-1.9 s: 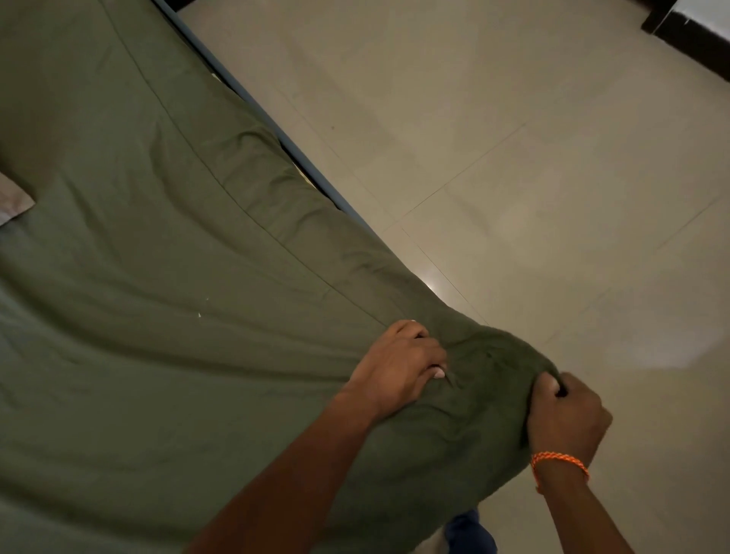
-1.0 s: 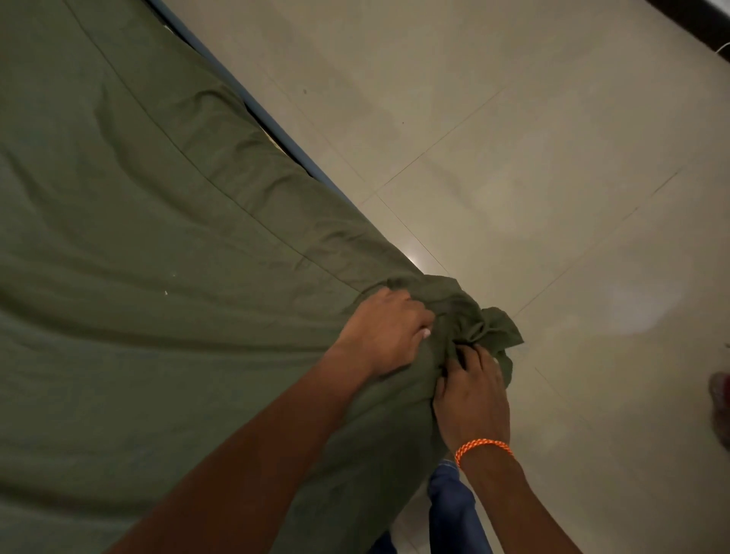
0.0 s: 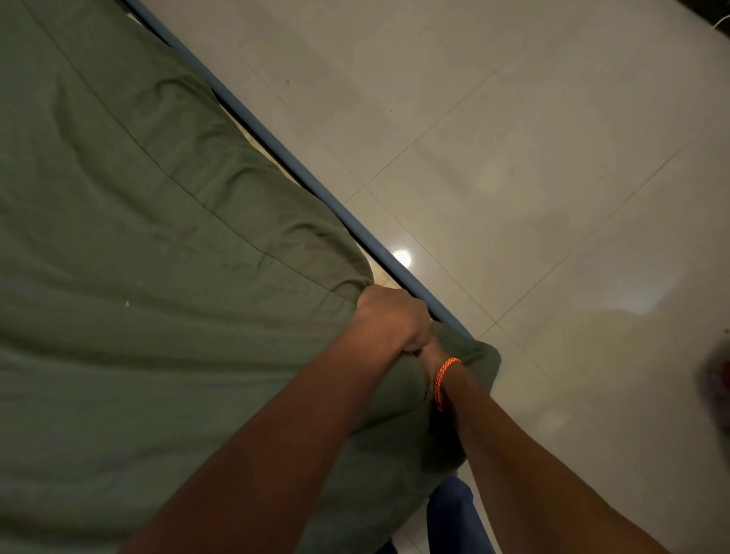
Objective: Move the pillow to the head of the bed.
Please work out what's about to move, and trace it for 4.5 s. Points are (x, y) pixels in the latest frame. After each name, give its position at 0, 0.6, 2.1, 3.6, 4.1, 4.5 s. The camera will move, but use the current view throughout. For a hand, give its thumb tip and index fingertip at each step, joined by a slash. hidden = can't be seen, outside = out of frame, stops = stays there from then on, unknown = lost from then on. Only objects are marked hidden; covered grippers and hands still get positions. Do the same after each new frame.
olive green bedsheet: (160, 303) (181, 308) (109, 324) (130, 367) (133, 359) (125, 374)
left hand: (404, 318)/(395, 315) (449, 386)/(435, 374) (424, 337)/(414, 296) (365, 312)/(373, 321) (374, 307)/(390, 309) (381, 299)/(394, 304)
right hand: (399, 344)/(389, 344) (485, 383)/(461, 385) (387, 276)/(378, 282) (318, 307)/(322, 300) (329, 300)/(332, 294) (339, 288)/(345, 287)

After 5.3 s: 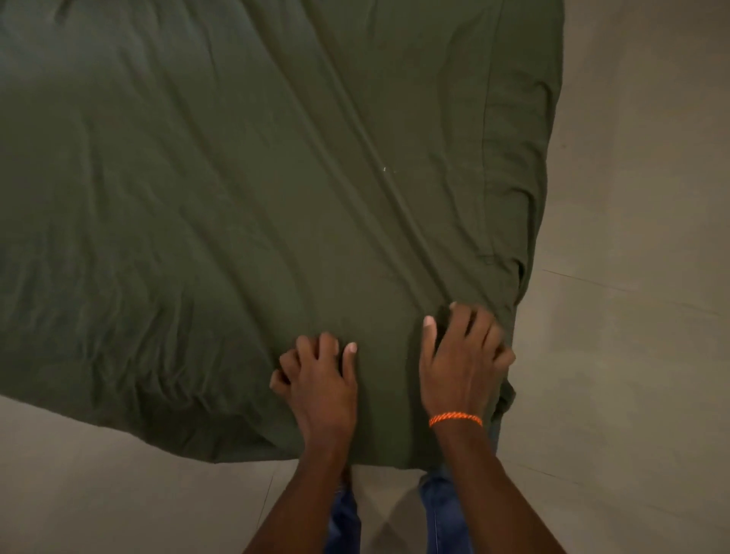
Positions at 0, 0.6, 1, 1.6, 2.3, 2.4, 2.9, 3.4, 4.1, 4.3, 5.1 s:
olive green bedsheet: (279, 211) (235, 218) (226, 225) (186, 226) (171, 211) (171, 211) (191, 205) (195, 206) (212, 214) (204, 217) (203, 219)
left hand: (346, 347)/(332, 354) (297, 383)/(290, 398) (225, 390)/(226, 409) (115, 376)/(133, 376) (75, 348)/(80, 346) (71, 338)/(90, 341) (77, 277)/(127, 284) (66, 312)/(116, 328) (99, 314)/(126, 322) (101, 324)/(124, 316) (114, 338)/(129, 340)
right hand: (436, 322)/(458, 316) (318, 438)/(329, 414) (303, 466)/(297, 467) (188, 410)/(181, 404) (195, 365)/(205, 371) (199, 368)/(220, 382) (196, 364)/(214, 385) (196, 351)/(215, 369) (218, 323)/(220, 344) (211, 374)/(212, 374) (209, 371)/(205, 379)

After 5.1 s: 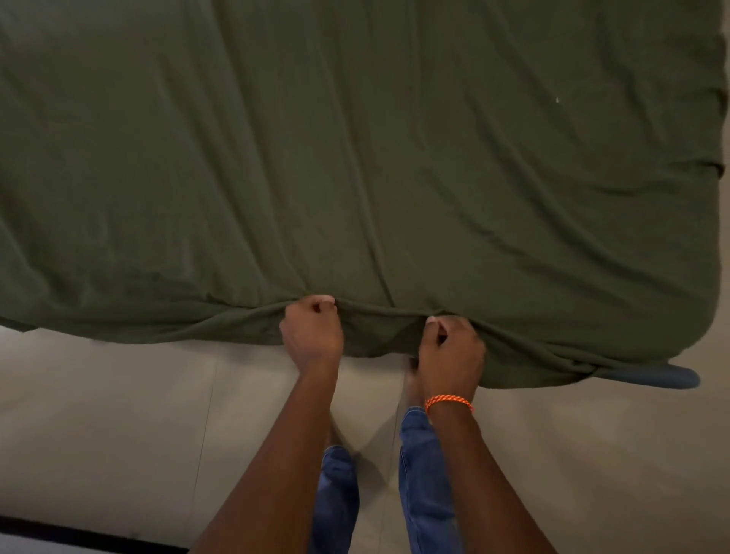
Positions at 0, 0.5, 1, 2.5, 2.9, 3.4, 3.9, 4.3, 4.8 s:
olive green bedsheet: (354, 171) (352, 163) (365, 172) (403, 152) (376, 145) (253, 150) (215, 150) (216, 141) (187, 123)
left hand: (321, 303)/(335, 303) (360, 314)/(357, 332) (370, 305)/(346, 333) (460, 333)/(441, 346) (317, 353)/(328, 350) (147, 300)/(141, 300) (173, 328)/(179, 304) (199, 299)/(200, 304) (156, 313)/(168, 308)
right hand: (438, 320)/(431, 328) (391, 329)/(417, 355) (422, 347)/(424, 337) (480, 346)/(494, 369) (377, 376)/(373, 375) (245, 350)/(233, 315) (223, 327)/(238, 304) (200, 325)/(234, 322) (155, 330)/(164, 320)

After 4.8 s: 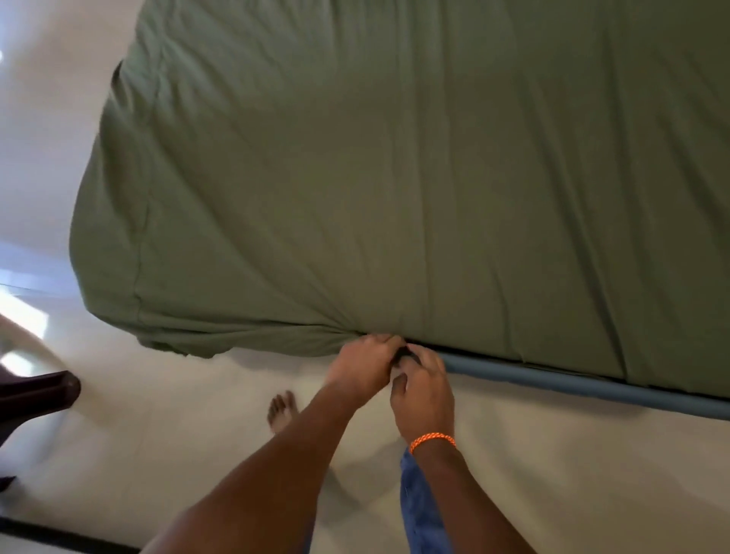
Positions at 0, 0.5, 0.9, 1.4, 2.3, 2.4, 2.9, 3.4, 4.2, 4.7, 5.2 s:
olive green bedsheet: (411, 177) (359, 185) (330, 179) (333, 185) (321, 178) (323, 175) (312, 171) (274, 170) (283, 189) (251, 190) (212, 159)
left hand: (389, 358)/(394, 353) (231, 338)/(254, 345) (217, 328)/(221, 330) (225, 335)/(226, 313) (223, 328)/(222, 336) (186, 333)/(192, 350) (146, 324)/(164, 319) (105, 332)/(104, 290) (90, 320)/(89, 293) (70, 317)/(72, 306) (58, 288)/(60, 273)
right hand: (405, 378)/(397, 366) (307, 342)/(324, 345) (303, 338)/(297, 334) (266, 346)/(272, 327) (258, 345)/(281, 335) (264, 343)/(276, 329) (192, 335)/(204, 331) (147, 331)/(138, 310) (147, 300)/(152, 307) (89, 325)/(86, 330) (75, 289)/(78, 291)

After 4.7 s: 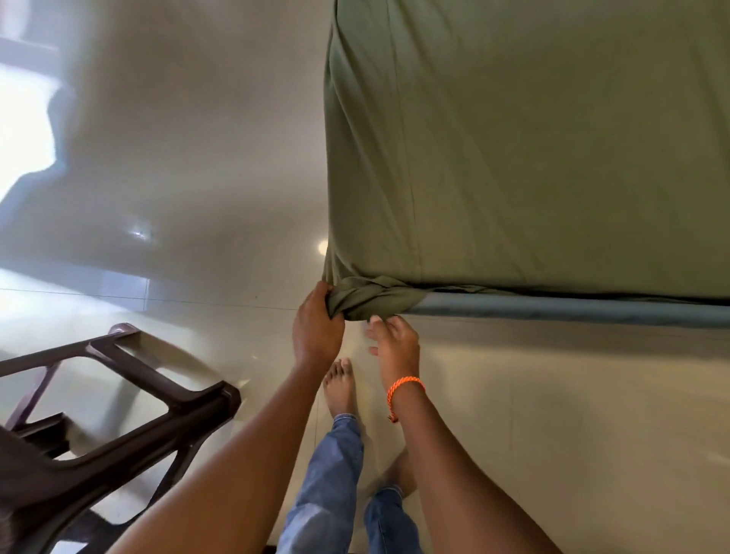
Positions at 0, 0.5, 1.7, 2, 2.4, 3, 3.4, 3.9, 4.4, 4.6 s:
olive green bedsheet: (530, 148) (489, 106) (534, 115) (544, 109) (539, 85) (471, 58) (412, 68) (393, 56) (397, 56) (396, 34)
left hand: (336, 315)/(339, 303) (354, 281)/(348, 265) (344, 292)/(357, 283) (355, 280)/(356, 293) (355, 282)/(363, 284) (320, 238)/(329, 253) unknown
right hand: (374, 321)/(368, 327) (370, 281)/(378, 282) (355, 297)/(354, 292) (427, 294)/(449, 305) (390, 275)/(425, 302) (351, 237)/(365, 255) (300, 226)/(298, 235) (310, 273)/(323, 281) (332, 216)/(343, 210) (316, 206)/(327, 208)

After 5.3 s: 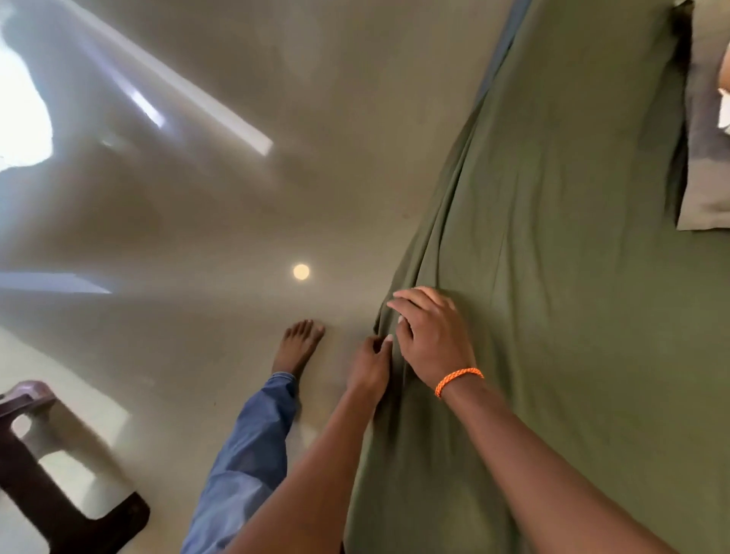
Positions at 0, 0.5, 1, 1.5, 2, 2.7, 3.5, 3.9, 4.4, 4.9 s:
olive green bedsheet: (565, 297) (555, 260) (547, 253) (554, 273) (559, 254) (576, 220) (589, 184) (559, 257) stops
right hand: (407, 320)/(393, 307) (361, 288)/(355, 299) (404, 313)/(413, 308) (397, 314)/(406, 311) (433, 245)/(423, 230) (436, 223)/(432, 227) (436, 174)/(426, 182) (541, 87)/(540, 68) (590, 19)/(590, 2) outside

